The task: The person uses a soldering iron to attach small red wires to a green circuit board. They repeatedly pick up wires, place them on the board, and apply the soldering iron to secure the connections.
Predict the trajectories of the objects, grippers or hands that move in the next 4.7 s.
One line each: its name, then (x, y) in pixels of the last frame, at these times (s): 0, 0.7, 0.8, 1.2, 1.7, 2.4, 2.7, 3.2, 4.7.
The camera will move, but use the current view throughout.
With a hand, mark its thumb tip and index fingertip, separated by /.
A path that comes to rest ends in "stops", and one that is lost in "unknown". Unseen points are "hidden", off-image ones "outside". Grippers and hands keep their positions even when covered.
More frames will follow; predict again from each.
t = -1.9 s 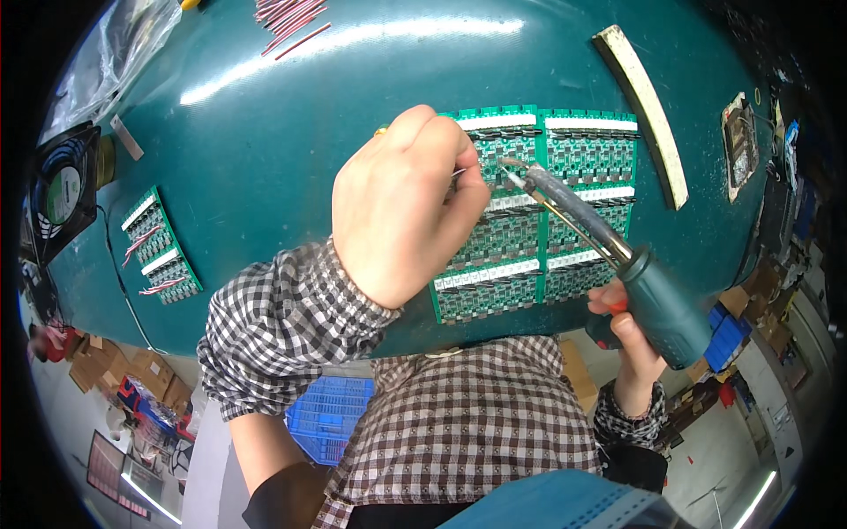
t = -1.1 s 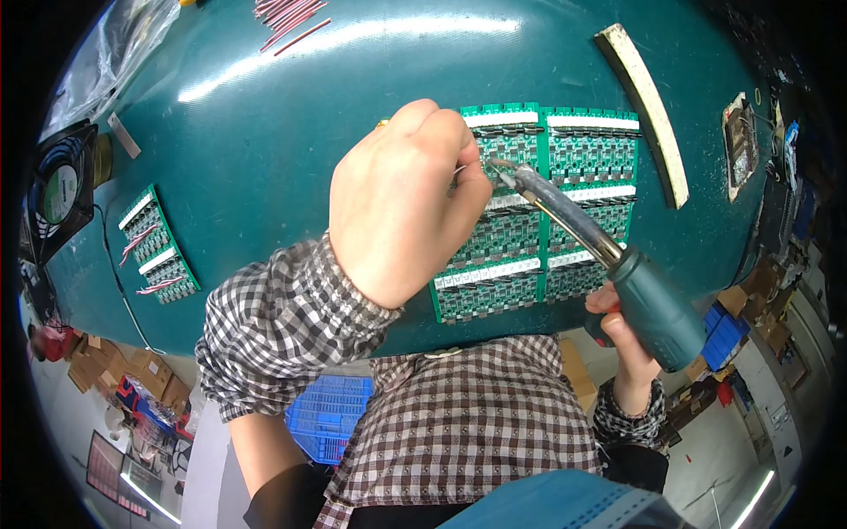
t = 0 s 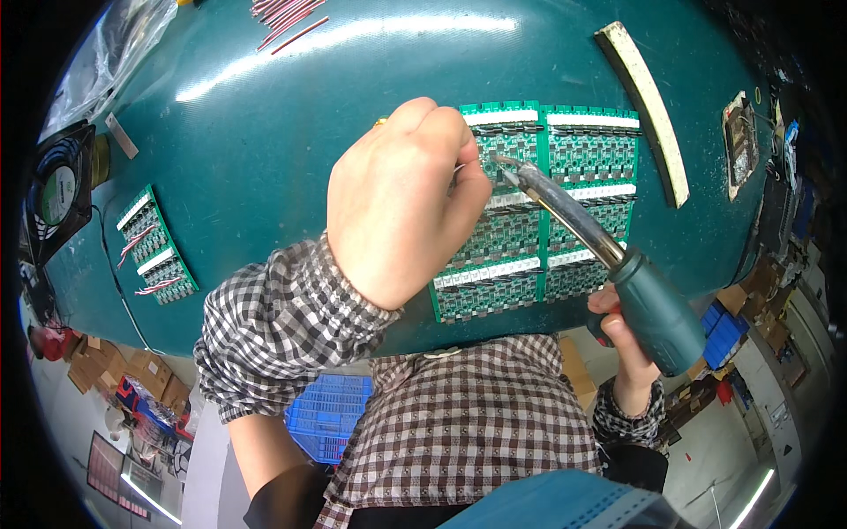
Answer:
green-handled soldering iron: (625, 264) (622, 264) (621, 264) (618, 265) (618, 265) (623, 265) (627, 266) (643, 263) (679, 255)
short red and white wire: (459, 167) (459, 169) (460, 170) (461, 169) (462, 169) (463, 169) (464, 169) (460, 171) (410, 172)
short red and white wire: (300, 36) (300, 36) (300, 36) (300, 36) (300, 36) (300, 36) (300, 36) (300, 36) (328, 55)
right hand: (586, 323)/(608, 283) (588, 322)/(610, 278) (587, 322)/(608, 278) (581, 320)/(603, 283) (580, 320)/(602, 285) (583, 320)/(607, 284) (589, 322)/(614, 280) (612, 318)/(620, 277) (664, 304)/(658, 265)

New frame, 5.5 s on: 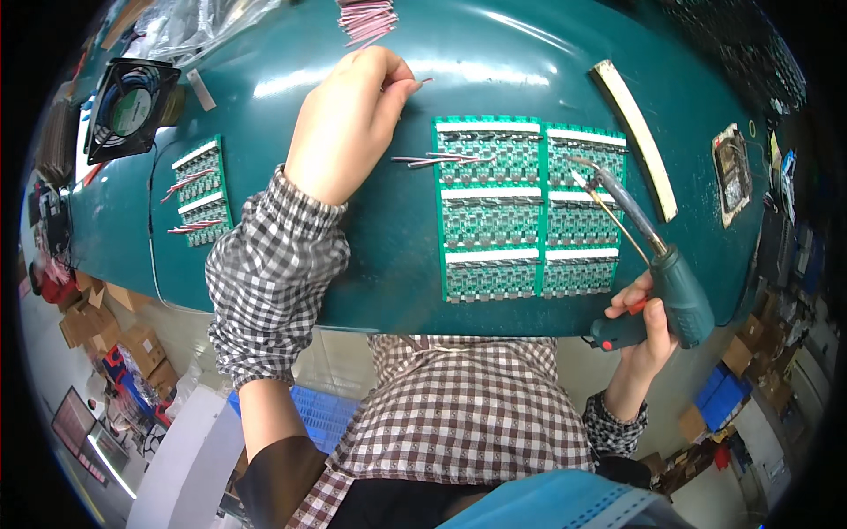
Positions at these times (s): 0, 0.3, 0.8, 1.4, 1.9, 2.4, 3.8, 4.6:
green-handled soldering iron: (663, 258) (665, 259) (667, 261) (664, 258) (659, 255) (663, 255) (641, 254) (629, 255)
short red and white wire: (413, 83) (421, 120) (481, 154) (475, 166) (470, 175) (503, 158) (486, 157) (487, 157)
left hand: (404, 88)/(394, 77) (415, 119)/(409, 113) (477, 157)/(472, 147) (475, 175)/(480, 171) (461, 192)/(483, 179) (491, 156)/(491, 151) stops
right hand: (655, 299)/(649, 263) (654, 304)/(650, 271) (657, 302)/(653, 265) (653, 302)/(645, 272) (650, 298)/(644, 262) (653, 302)/(649, 262) (627, 300)/(623, 274) (598, 308)/(620, 266)

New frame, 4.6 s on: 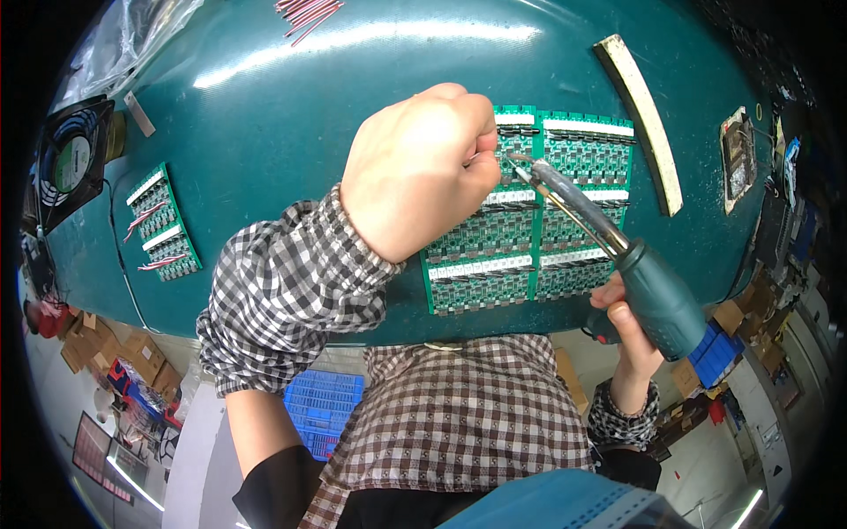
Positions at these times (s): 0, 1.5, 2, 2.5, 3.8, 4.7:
right hand: (595, 311)/(619, 263) (606, 299)/(619, 264) (609, 302)/(618, 269) (611, 308)/(620, 269) stops

